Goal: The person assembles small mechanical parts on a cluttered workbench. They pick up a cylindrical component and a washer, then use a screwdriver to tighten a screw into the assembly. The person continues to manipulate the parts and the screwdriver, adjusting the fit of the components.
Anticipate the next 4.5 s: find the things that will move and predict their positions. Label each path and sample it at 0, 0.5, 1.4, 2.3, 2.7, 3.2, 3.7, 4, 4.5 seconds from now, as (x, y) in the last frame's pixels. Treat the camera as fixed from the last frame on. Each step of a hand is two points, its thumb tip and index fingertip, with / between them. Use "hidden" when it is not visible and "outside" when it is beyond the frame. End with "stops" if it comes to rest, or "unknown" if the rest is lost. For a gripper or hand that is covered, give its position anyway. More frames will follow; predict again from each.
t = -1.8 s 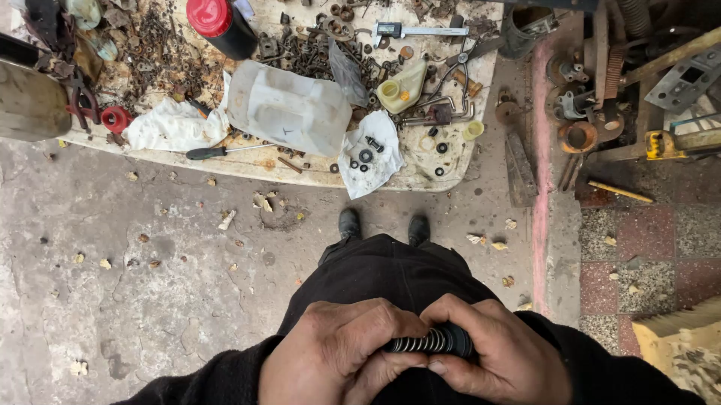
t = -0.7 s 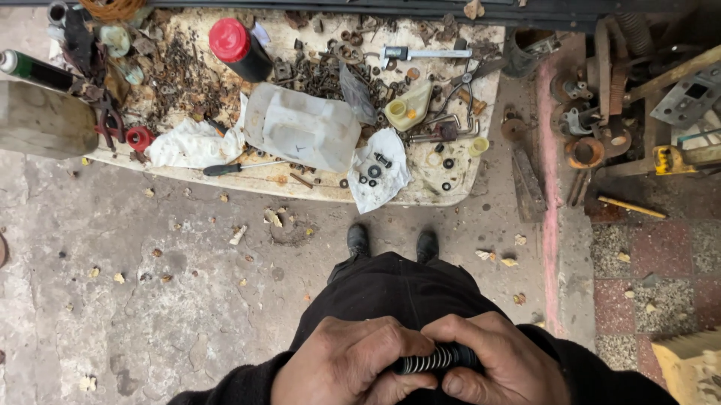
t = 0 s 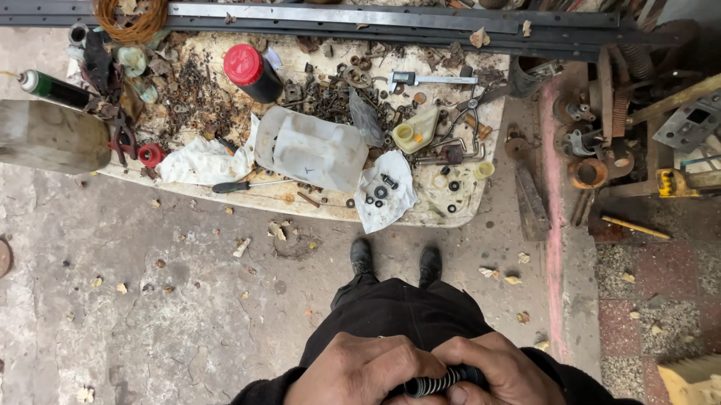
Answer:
black flanged plastic piston: (462, 376) (450, 293) (464, 245) (450, 219) (446, 221) (438, 219) (431, 211) stops
small metal coil spring: (430, 385) (428, 306) (421, 195) stops
left hand: (433, 403)/(430, 379) (430, 301)/(428, 284) (426, 196)/(422, 189) (431, 224)/(427, 218) (442, 236)/(439, 231) (435, 233)/(432, 225) (431, 220)/(426, 218) stops
right hand: (452, 389)/(434, 371) (439, 316)/(425, 297) (461, 247)/(456, 242) (442, 222)/(444, 215) (437, 223)/(442, 215) (433, 224)/(441, 209) (444, 223)/(452, 208) stops

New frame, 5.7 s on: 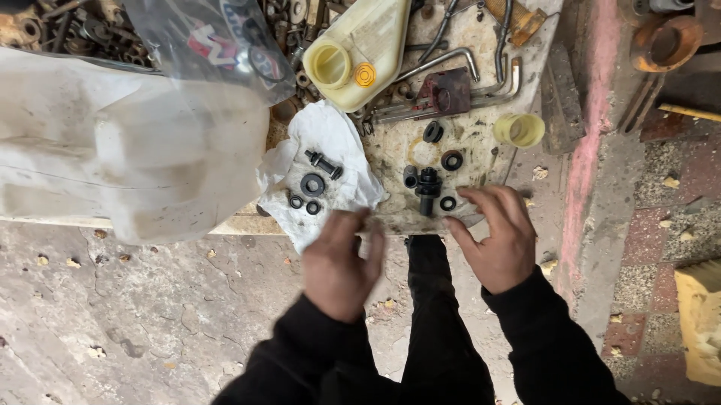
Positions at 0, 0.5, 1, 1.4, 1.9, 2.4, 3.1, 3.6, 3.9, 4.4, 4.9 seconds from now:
black spool-shaped piston with seals: (324, 164) (328, 176) (353, 277) outside hidden hidden hidden hidden hidden hidden hidden
left hand: (378, 219)/(371, 215) (325, 192)/(330, 180) outside/(385, 395) outside unknown
right hand: (447, 221)/(463, 193) (425, 311)/(441, 291) (400, 380)/(403, 318) outside/(422, 395) outside outside outside outside outside outside outside

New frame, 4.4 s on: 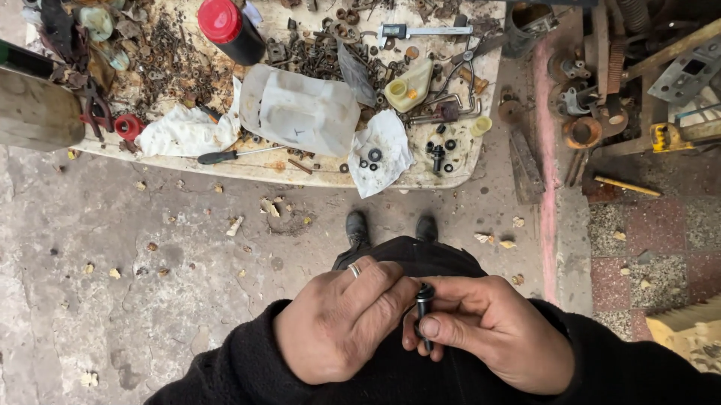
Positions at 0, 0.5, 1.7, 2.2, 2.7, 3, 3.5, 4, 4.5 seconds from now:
black spool-shaped piston with seals: (425, 308) (421, 305) (430, 244) (450, 241) (467, 238) (423, 202) (471, 231) (557, 216) (531, 230)
screwdriver with black and orange handle: (212, 114) (212, 114) (212, 114) (244, 126) (241, 159) (253, 222) (367, 270) (386, 334) (350, 277)
left hand: (397, 323)/(412, 280) (410, 317)/(407, 279) (396, 242)/(384, 220) (255, 126)/(245, 130) (236, 146)/(237, 146) (276, 256)/(274, 227) (363, 308)/(371, 274) (373, 349)/(382, 329) (346, 303)/(353, 280)
right hand: (426, 325)/(401, 320) (426, 319)/(400, 310) (458, 255)/(445, 260) unknown

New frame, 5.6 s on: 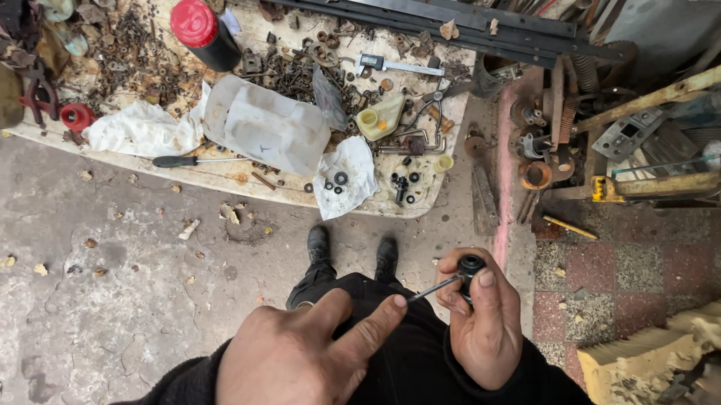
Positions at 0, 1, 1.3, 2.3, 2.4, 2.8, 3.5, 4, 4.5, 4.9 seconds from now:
black spool-shaped piston with seals: (470, 277) (490, 272) (502, 277) (512, 265) (518, 268) (522, 272) (513, 273) (509, 253) (528, 258) (525, 266)
screwdriver with black and orange handle: (403, 301) (448, 327) (471, 339) (500, 330) (506, 335) (519, 347) (507, 328) (515, 310) (536, 317) (545, 323)
left hand: (356, 369)/(394, 303) (396, 361)/(430, 304) (402, 366)/(441, 310) (422, 355)/(456, 296) (425, 360)/(459, 302) (434, 359)/(470, 305) (419, 364)/(462, 310) (448, 332)/(476, 278) (456, 342)/(489, 285) (466, 339)/(490, 288)
right hand: (486, 269)/(446, 266) (507, 271)/(469, 264) (525, 271)/(483, 274) (528, 268)/(491, 259) (538, 272)/(496, 259) (545, 268)/(503, 268) (532, 276)/(494, 272) (523, 247)/(491, 251) (551, 253)/(511, 258) (540, 266)/(509, 263)

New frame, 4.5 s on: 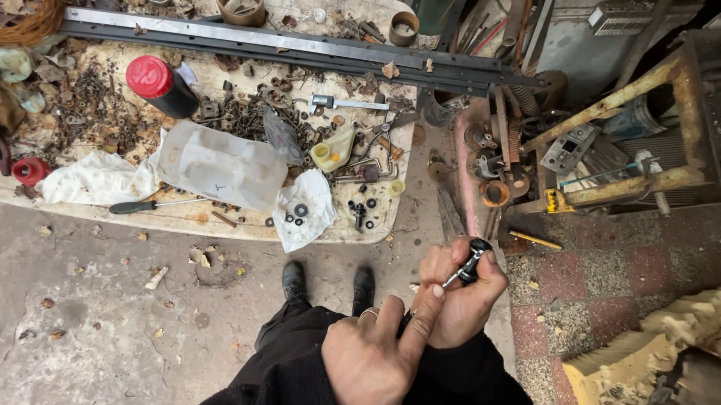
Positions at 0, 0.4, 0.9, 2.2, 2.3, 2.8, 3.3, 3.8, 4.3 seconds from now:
black spool-shaped piston with seals: (474, 259) (474, 268) (480, 261) (500, 240) (499, 241) (502, 270) (485, 279) (457, 308) (457, 325)
screwdriver with black and orange handle: (438, 290) (442, 295) (449, 289) (457, 272) (456, 273) (453, 297) (439, 308) (398, 351) (396, 358)
left hand: (411, 344)/(432, 284) (417, 339)/(435, 287) (427, 346)/(450, 289) (431, 333)/(457, 272) (429, 335)/(455, 273) (421, 361)/(446, 300) (398, 359)/(427, 307) (369, 391)/(404, 339) (372, 395)/(400, 348)
right hand: (493, 252)/(459, 261) (486, 265)/(461, 267) (497, 259)/(464, 261) (496, 245)/(487, 216) (496, 248)/(489, 225) (493, 278)/(489, 251) (475, 294)/(471, 263) (454, 322)/(438, 299) (476, 316)/(436, 307)

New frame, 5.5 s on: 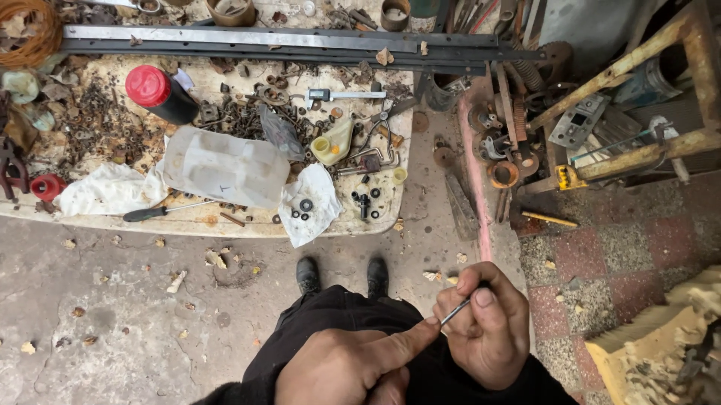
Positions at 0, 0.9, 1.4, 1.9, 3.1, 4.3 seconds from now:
black spool-shaped piston with seals: (479, 295) (490, 271) (484, 287) (468, 298) (462, 299) (484, 296)
screwdriver with black and orange handle: (437, 326) (471, 284) (447, 317) (423, 336) (414, 337) (443, 318)
left hand: (392, 382)/(430, 326) (447, 354)/(464, 289) (408, 371)/(435, 323) (382, 385)/(417, 338) (389, 378)/(414, 332) (396, 375)/(436, 317)
right hand: (483, 294)/(464, 289) (514, 260)/(487, 239) (483, 301)/(466, 270) (461, 307)/(447, 296) (470, 295)/(439, 304) (497, 282)/(466, 287)

